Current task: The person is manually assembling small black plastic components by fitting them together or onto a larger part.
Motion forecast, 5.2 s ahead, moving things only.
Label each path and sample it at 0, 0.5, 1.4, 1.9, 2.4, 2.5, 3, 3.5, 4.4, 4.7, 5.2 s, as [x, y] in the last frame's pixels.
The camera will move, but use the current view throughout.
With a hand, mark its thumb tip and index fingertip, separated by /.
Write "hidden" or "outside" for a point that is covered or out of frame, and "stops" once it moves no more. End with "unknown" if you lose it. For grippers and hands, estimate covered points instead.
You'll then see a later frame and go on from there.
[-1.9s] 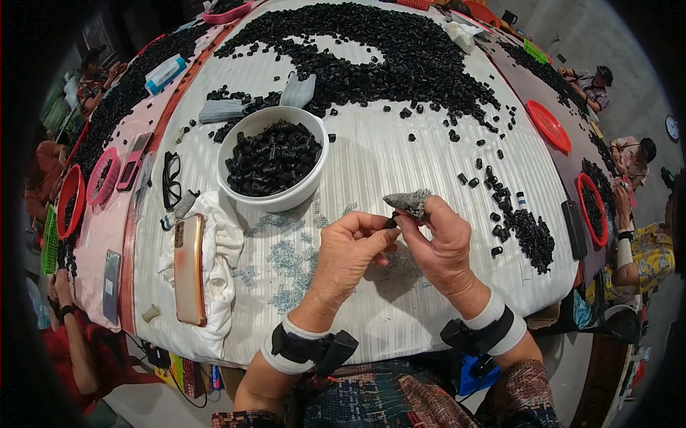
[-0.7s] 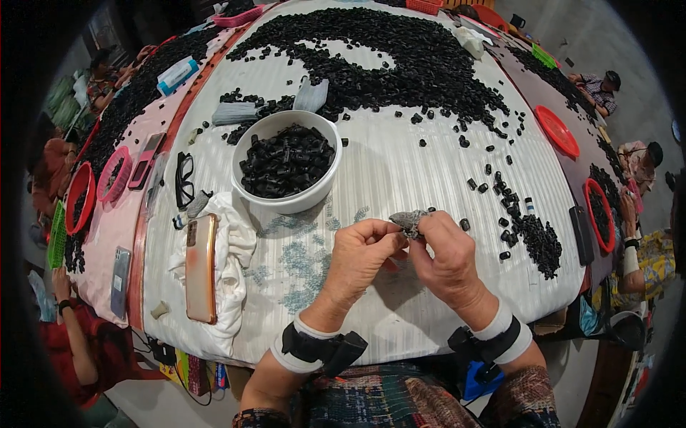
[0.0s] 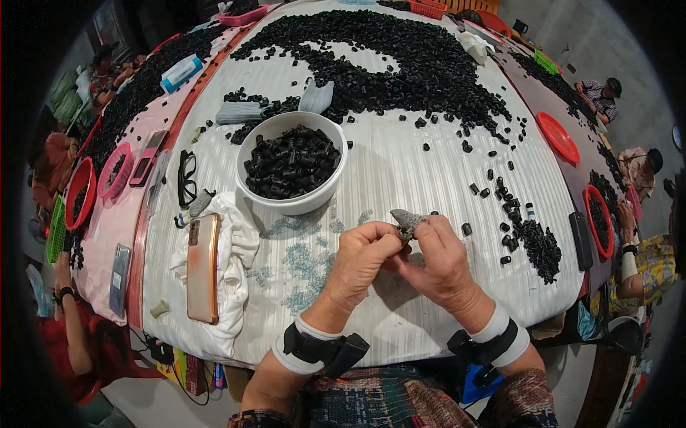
small black plastic cap: [405, 236] [410, 246] [416, 253] [420, 238] hidden hidden hidden hidden hidden hidden hidden
small black plastic cap: [434, 213] [434, 213] [434, 213] [434, 213] [434, 213] [434, 213] [434, 213] [434, 213] [434, 213] [434, 213] [414, 217]
left hand: [397, 238]/[404, 237] [403, 245]/[407, 245] [413, 247]/[416, 253] [404, 235]/[415, 235] [368, 208]/[382, 213] [349, 201]/[361, 208] [323, 191]/[337, 203] [336, 195]/[346, 206] [375, 212]/[374, 215] [391, 220]/[389, 218] [382, 216]/[382, 212]
right hand: [402, 256]/[413, 232] [413, 258]/[421, 243] [418, 267]/[427, 247] [433, 233]/[429, 224] [349, 160]/[350, 130] [386, 173]/[388, 152] [408, 228]/[395, 212] [398, 227]/[386, 215] [445, 217]/[440, 201] [431, 223]/[427, 201] [428, 223]/[425, 206]

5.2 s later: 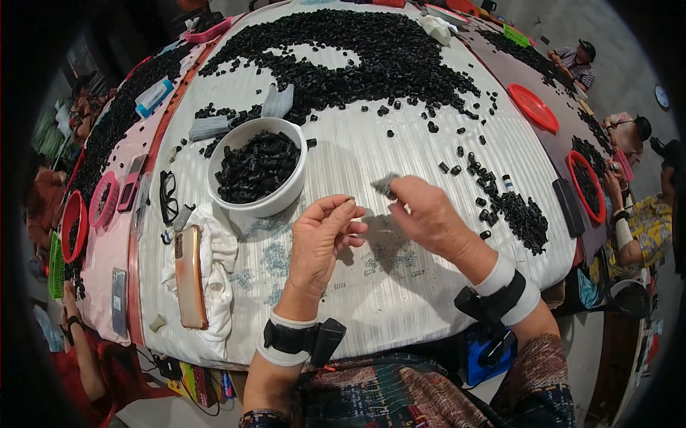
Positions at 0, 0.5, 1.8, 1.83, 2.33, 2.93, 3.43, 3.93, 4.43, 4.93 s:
small black plastic cap: [378, 204] [360, 209] [370, 216] [370, 215] [369, 214] stops
left hand: [348, 206]/[350, 202] [358, 213]/[357, 205] [377, 222]/[373, 215] [376, 222]/[373, 215] [374, 221]/[371, 214] [373, 222]/[370, 214] [369, 223]/[366, 216] [374, 229]/[372, 223] [373, 227]/[370, 221] [370, 223]/[368, 217]
right hand: [397, 207]/[391, 191] [392, 209]/[389, 195] [396, 214]/[391, 204] [394, 214]/[389, 204] [390, 218]/[386, 206] [392, 219]/[382, 207] [407, 165]/[394, 147] [400, 141]/[391, 132] [409, 159]/[398, 149] [417, 188]/[408, 181]

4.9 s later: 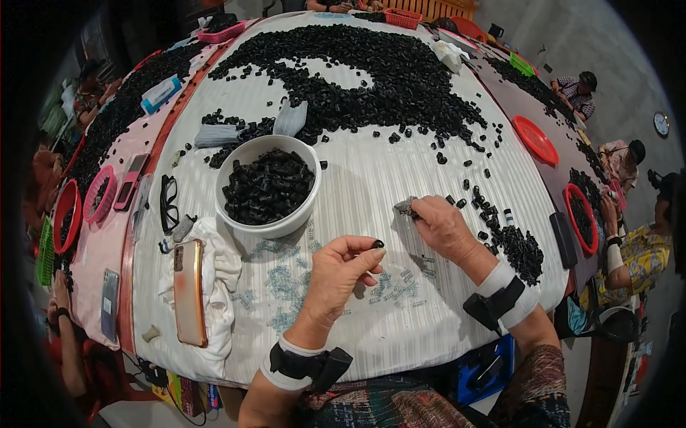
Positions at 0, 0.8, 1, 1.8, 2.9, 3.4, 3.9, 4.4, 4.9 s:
small black plastic cap: [378, 244] [385, 246] [385, 247] [388, 249] [380, 255] [386, 252] [387, 257] [388, 255] [397, 250]
left hand: [379, 252]/[376, 246] [385, 253]/[383, 246] [386, 255]/[384, 248] [385, 254]/[385, 250] [374, 255]/[377, 254] [380, 251]/[384, 253] [377, 254]/[382, 255] [382, 256]/[386, 255] [386, 255]/[390, 251]
right hand: [423, 219]/[415, 211] [397, 240]/[397, 228] [396, 243]/[399, 232] [398, 252]/[398, 239] [378, 269]/[388, 248] [390, 261]/[398, 250] [387, 265]/[398, 255] [391, 266]/[400, 255] [401, 258]/[399, 239]

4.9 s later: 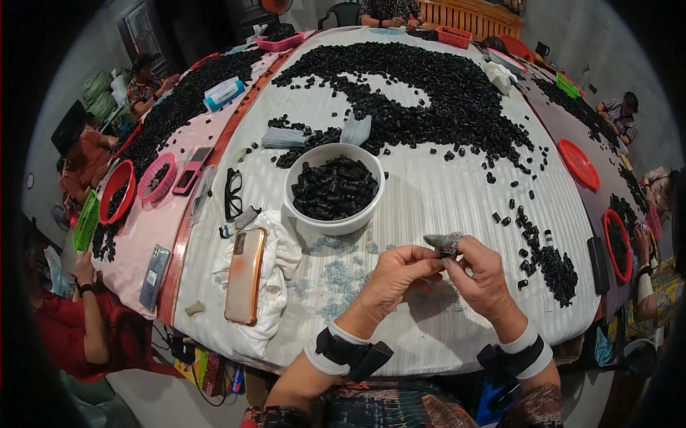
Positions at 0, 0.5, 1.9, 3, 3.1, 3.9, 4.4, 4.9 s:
small black plastic cap: [445, 257] [415, 226] hidden hidden hidden hidden hidden hidden
handful of black plastic caps: hidden hidden hidden [469, 151] [468, 151] [464, 218] [458, 220] [450, 215]
left hand: [434, 260]/[438, 257] [436, 257]/[439, 257] [416, 247]/[416, 257] [418, 268]/[423, 271] [417, 268]/[423, 271] [403, 234]/[406, 242] stops
right hand: [448, 263]/[448, 246] [426, 217]/[428, 211] [484, 250]/[479, 238] [467, 158]/[472, 145] [465, 159]/[469, 145] [464, 264]/[461, 252] [466, 244]/[463, 224] [465, 257]/[462, 245]

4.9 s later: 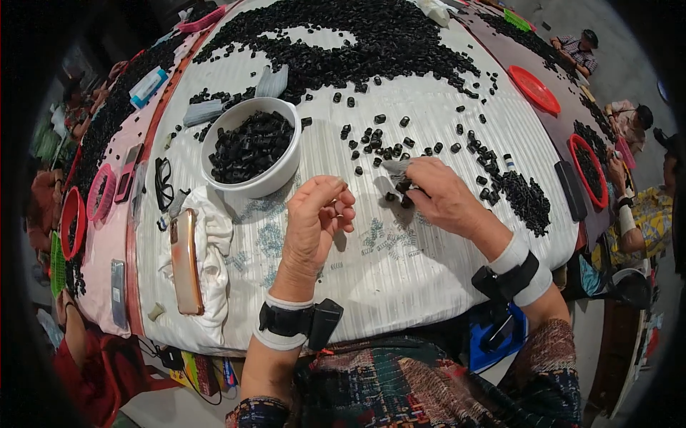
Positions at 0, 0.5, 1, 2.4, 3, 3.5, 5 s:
small black plastic cap: hidden hidden hidden [362, 192] [373, 197] [384, 205] [383, 200]
left hand: [333, 179]/[340, 188] [336, 181]/[341, 188] [350, 187]/[352, 192] [355, 190]/[357, 181] [376, 205]/[376, 194] [383, 213]/[381, 204] [378, 207]/[377, 201]
right hand: [414, 194]/[407, 181] [405, 196]/[395, 185] [412, 189]/[401, 179] [416, 222]/[406, 217] [418, 207]/[411, 192] [390, 192]/[386, 166] [394, 188]/[394, 167]

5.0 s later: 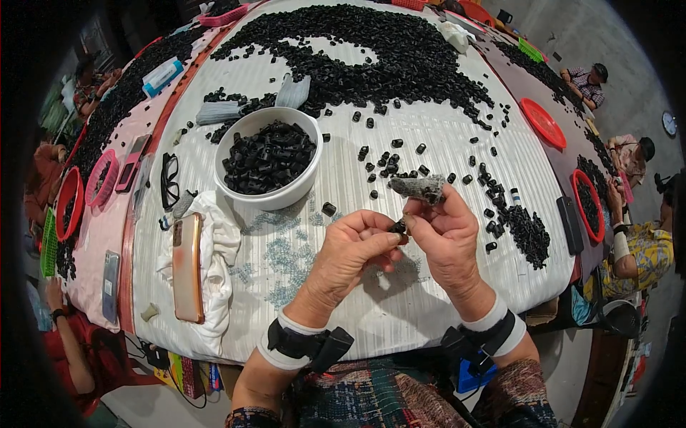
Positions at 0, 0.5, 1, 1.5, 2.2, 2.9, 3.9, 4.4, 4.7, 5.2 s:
small black plastic cap: [399, 227] [399, 230] [402, 228] [399, 230] [397, 229] [378, 212] [382, 224] [390, 227] stops
left hand: [393, 233]/[392, 226] [397, 236]/[398, 227] [398, 239]/[395, 230] [398, 238]/[396, 228] [397, 236]/[392, 228] [379, 220]/[375, 212] [383, 230]/[380, 224] [389, 235]/[387, 225] [394, 235]/[391, 227] [394, 234]/[392, 227]
right hand: [411, 216]/[414, 196] [408, 231]/[404, 213] [413, 235]/[410, 213] [417, 237]/[413, 220] [419, 238]/[411, 223] [409, 222]/[404, 215] [400, 225]/[402, 219] [410, 224]/[408, 213] [415, 220]/[417, 204] [409, 222]/[413, 210]

